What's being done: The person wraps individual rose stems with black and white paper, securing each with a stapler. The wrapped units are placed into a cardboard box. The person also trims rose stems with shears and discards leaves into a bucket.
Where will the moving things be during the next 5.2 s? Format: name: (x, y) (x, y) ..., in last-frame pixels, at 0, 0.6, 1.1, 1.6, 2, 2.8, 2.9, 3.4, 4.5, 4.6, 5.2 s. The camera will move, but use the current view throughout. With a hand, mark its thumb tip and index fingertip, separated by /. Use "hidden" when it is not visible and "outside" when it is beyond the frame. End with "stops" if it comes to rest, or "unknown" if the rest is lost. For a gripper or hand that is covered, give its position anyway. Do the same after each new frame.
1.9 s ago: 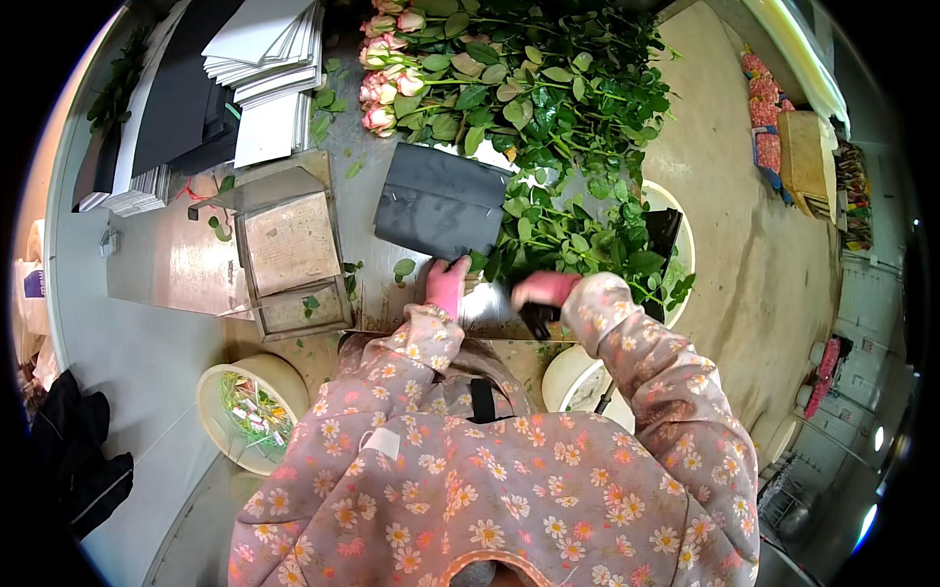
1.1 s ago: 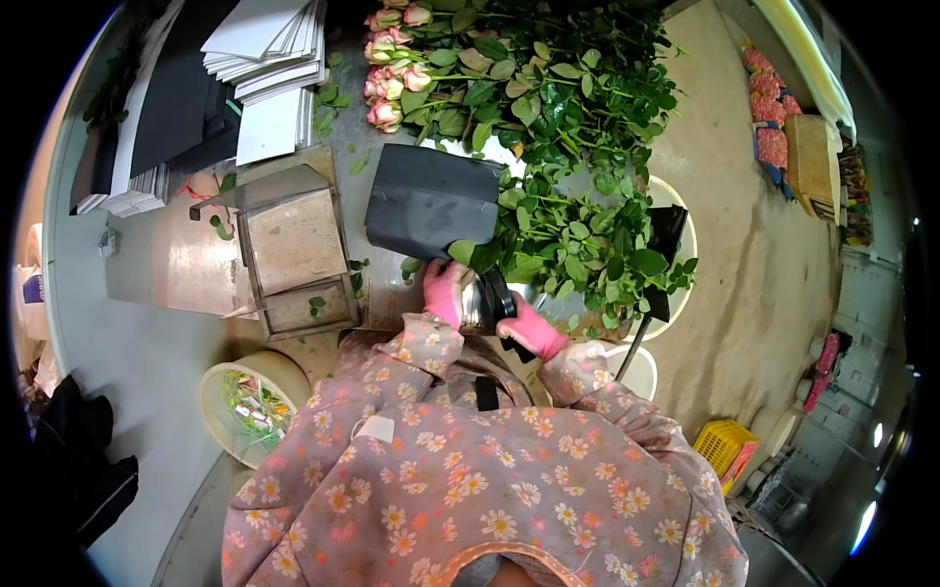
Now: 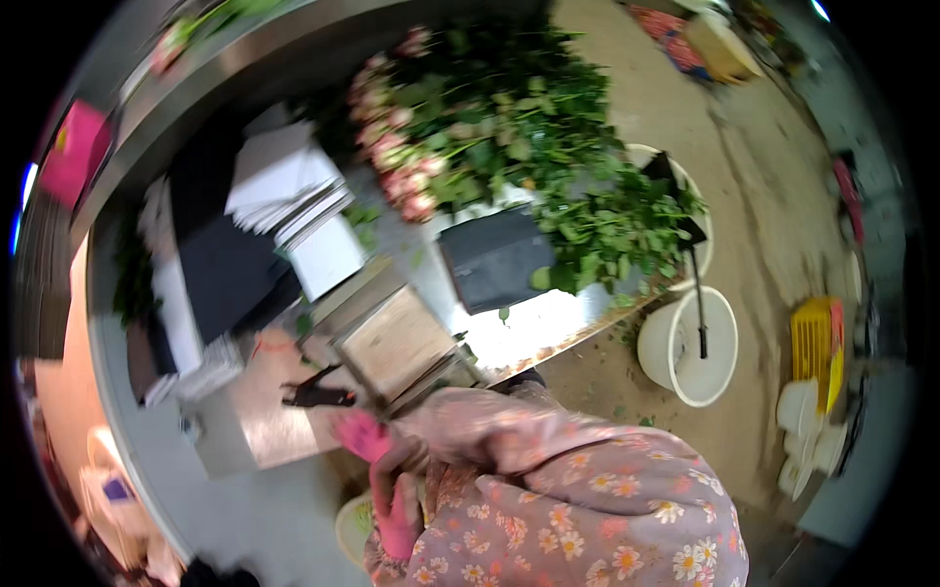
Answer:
rose bouquet wrapped in black paper: (532, 252) (555, 256) (538, 245) (563, 236) (555, 242) (550, 245) (532, 266) (578, 230) (643, 245) (641, 242) (590, 246)
long-handled stem cutter blade: (695, 271) (695, 271) (695, 271) (727, 257) (799, 164) (728, 243) (684, 253) (733, 244) stops
left hand: (405, 477)/(407, 449) (585, 215)/(567, 210) (607, 262)/(600, 214) (636, 267)/(629, 238) (642, 231)/(630, 208) (625, 218)/(625, 217) (624, 218)/(622, 215) (644, 208)/(635, 191) (662, 257)/(666, 232) (663, 249)/(664, 227) (656, 252)/(658, 243)
right hand: (355, 447)/(350, 436) (631, 238)/(614, 253) (649, 273)/(645, 265) (782, 364)/(781, 352) (858, 188)/(853, 175) (785, 347)/(785, 335) (739, 356)/(740, 346) (761, 96)/(753, 95) (727, 270)/(705, 246) (723, 286)/(705, 264) (688, 282)/(683, 279)

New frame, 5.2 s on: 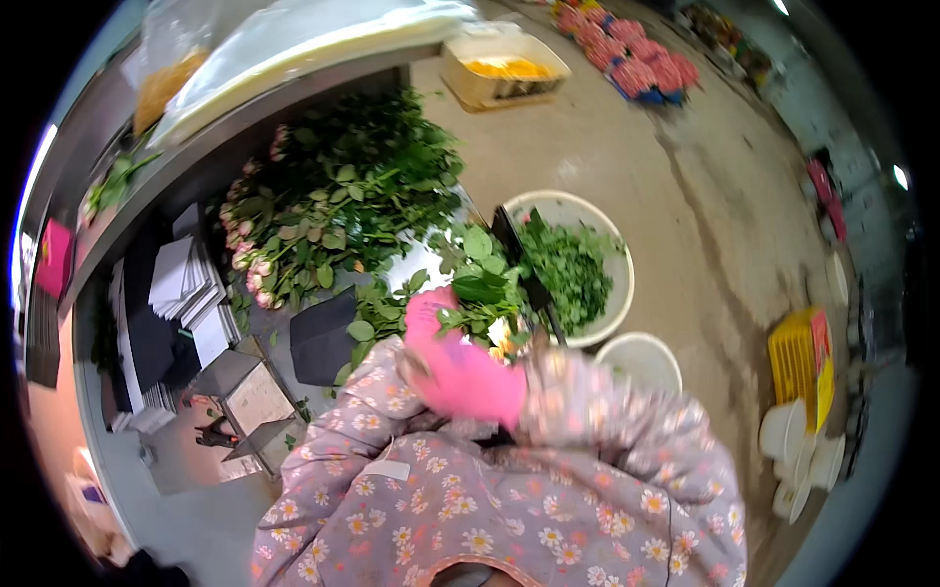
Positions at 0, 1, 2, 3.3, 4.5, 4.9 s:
rose bouquet wrapped in black paper: (361, 326) (348, 317) (112, 354) (126, 351) stops
white paper card: hidden hidden (148, 285) (199, 259) (291, 393) (285, 397)
left hand: (460, 324)/(459, 314) (259, 281)/(247, 270) (128, 392)/(117, 386) (288, 426)/(303, 418) (261, 411)/(257, 393) (252, 418)/(249, 406)
right hand: (419, 365)/(426, 360) (463, 359)/(460, 286) (121, 337)/(135, 322) (197, 251)/(221, 245) (293, 382)/(301, 380) (290, 385)/(312, 382)

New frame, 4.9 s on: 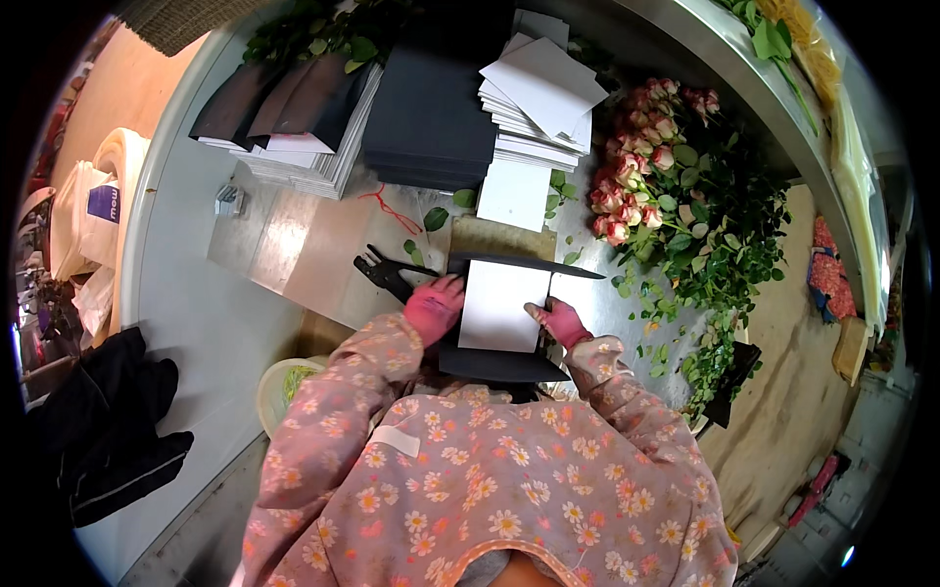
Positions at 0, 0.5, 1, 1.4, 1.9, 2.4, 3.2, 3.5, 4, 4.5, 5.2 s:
black wrapping sheet: (507, 323) (502, 325) (510, 322) (504, 344) (508, 335) stops
white paper card: (504, 307) (488, 308) (489, 305) (489, 327) (491, 319) (491, 320) (493, 317) (496, 301) stops
pink rose stem: hidden hidden hidden hidden hidden hidden (812, 286) (583, 362) (563, 350) (559, 358) (564, 358)
left hand: (462, 310)/(464, 292) (450, 333)/(438, 332) (503, 308)/(515, 281) (506, 327)/(520, 303) (506, 321)/(520, 297) (506, 323)/(523, 305) (501, 322)/(519, 301) (503, 317)/(521, 300) (475, 354)/(473, 337) (469, 355)/(470, 339) (470, 356)/(465, 338)
right hand: (528, 308)/(541, 314) (509, 308)/(527, 314) (553, 294)/(566, 279) (549, 304)/(553, 296) (566, 300)/(570, 293) (522, 344)/(532, 320) (789, 292)/(794, 282) (514, 359)/(513, 351) (514, 363)/(515, 357) (653, 209)/(655, 199) (643, 214)/(643, 201)

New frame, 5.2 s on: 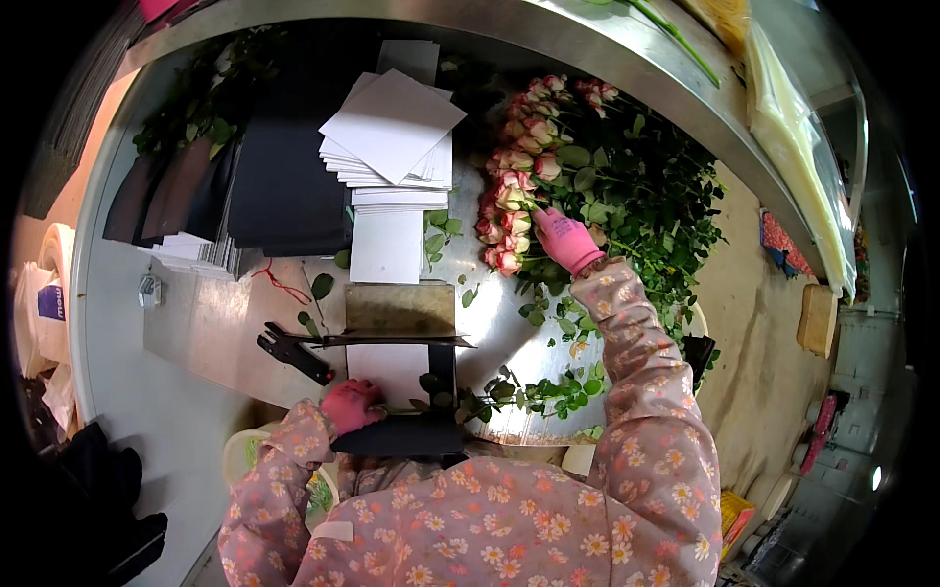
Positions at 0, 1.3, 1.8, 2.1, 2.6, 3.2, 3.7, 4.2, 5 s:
pink rose stem: (482, 401) (460, 406) (458, 411) (459, 407) (456, 406) (452, 405) (448, 405) (442, 402) hidden
pair of pink rose stems: (580, 235) (458, 384) (466, 388) (468, 383) (470, 385) (461, 389) (458, 387) (451, 377) hidden
pink rose stem: hidden hidden (583, 219) (594, 229) (726, 272) hidden hidden hidden hidden
pair of pink rose stems: hidden hidden hidden hidden hidden (578, 235) (606, 253) (455, 354) (473, 358)
left hand: (382, 415)/(376, 398) (383, 407)/(364, 366) (377, 401)/(378, 372) (376, 402)/(375, 372) (378, 400)/(376, 370) (379, 401)/(377, 370) (378, 397)/(377, 369) (378, 377)/(356, 345) (378, 378)/(376, 352)
right hand: (539, 232)/(538, 217) (401, 395)/(397, 363) (541, 255)/(543, 250) (542, 227)/(553, 213) (733, 299)/(748, 277) (539, 230)/(539, 221) (581, 269)/(591, 225) (395, 362)/(399, 337) (366, 364)/(347, 337)

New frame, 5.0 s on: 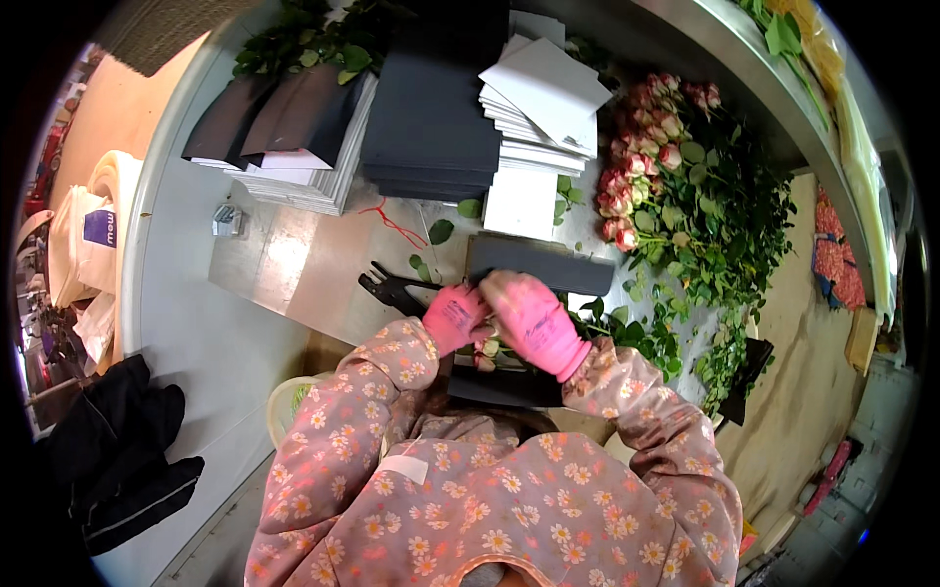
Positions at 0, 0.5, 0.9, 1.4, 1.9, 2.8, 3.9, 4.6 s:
white paper card: (545, 91) (538, 79) (587, 90) (525, 332) (521, 334) (527, 320) (513, 318) (513, 318)
pair of pink rose stems: (587, 323) (553, 316) (558, 321) hidden hidden hidden hidden hidden
pink rose stem: hidden hidden hidden hidden (682, 258) (560, 373) (554, 373) (552, 369)
pink rose stem: hidden hidden hidden hidden hidden hidden (707, 317) (705, 373)
left hand: (490, 331)/(492, 305) (492, 332)/(497, 307) (489, 332)/(494, 303) (463, 323)/(474, 298) (505, 332)/(519, 316) (508, 333)/(521, 315) (485, 372)/(483, 357) (483, 367)/(483, 355)
right hand: (500, 311)/(490, 281) (533, 101)/(583, 101) (620, 109)/(631, 113) (563, 330)/(567, 334) (647, 258)/(650, 251) (508, 378)/(504, 366) (664, 311)/(668, 297) (652, 372)/(658, 358)

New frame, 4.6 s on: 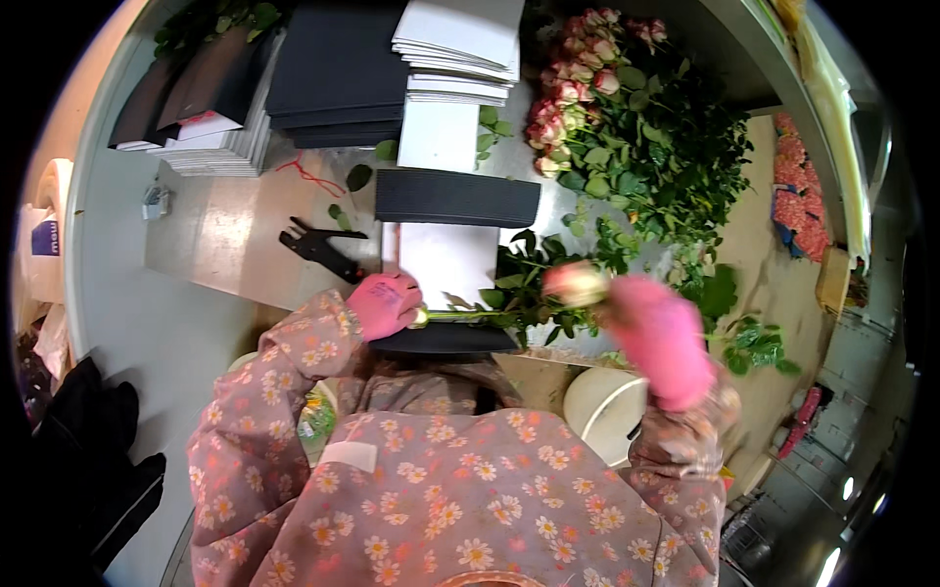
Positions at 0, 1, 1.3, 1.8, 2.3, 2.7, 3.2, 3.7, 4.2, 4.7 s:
pink rose stem: (661, 311) (614, 233) (620, 237) (631, 243) (598, 238) (598, 238) (595, 249) (611, 302) (501, 292) (494, 293)
pink rose stem: hidden hidden (636, 211) (625, 223) (625, 223) (625, 223) (625, 223) (625, 223) (625, 223) (620, 243)
pink rose stem: hidden hidden hidden (629, 198) (650, 198) (685, 263) (605, 238) (617, 280) (501, 269) (503, 270)
left hand: (417, 315)/(417, 302) (415, 317)/(421, 290) (416, 317)/(421, 290) (418, 316)/(423, 289) (415, 316)/(419, 290) (418, 315)/(423, 289) (415, 316)/(420, 290) (416, 302)/(418, 287) (423, 294)/(411, 250) (422, 281)/(430, 253)
right hand: (601, 314)/(606, 298) (567, 214)/(567, 206) (598, 197)/(603, 181) (584, 228)/(580, 215) (598, 177)/(604, 170) (633, 243)/(636, 222) (561, 243)/(559, 214) (554, 305)/(564, 259) (446, 284)/(451, 258) (578, 235)/(581, 229)

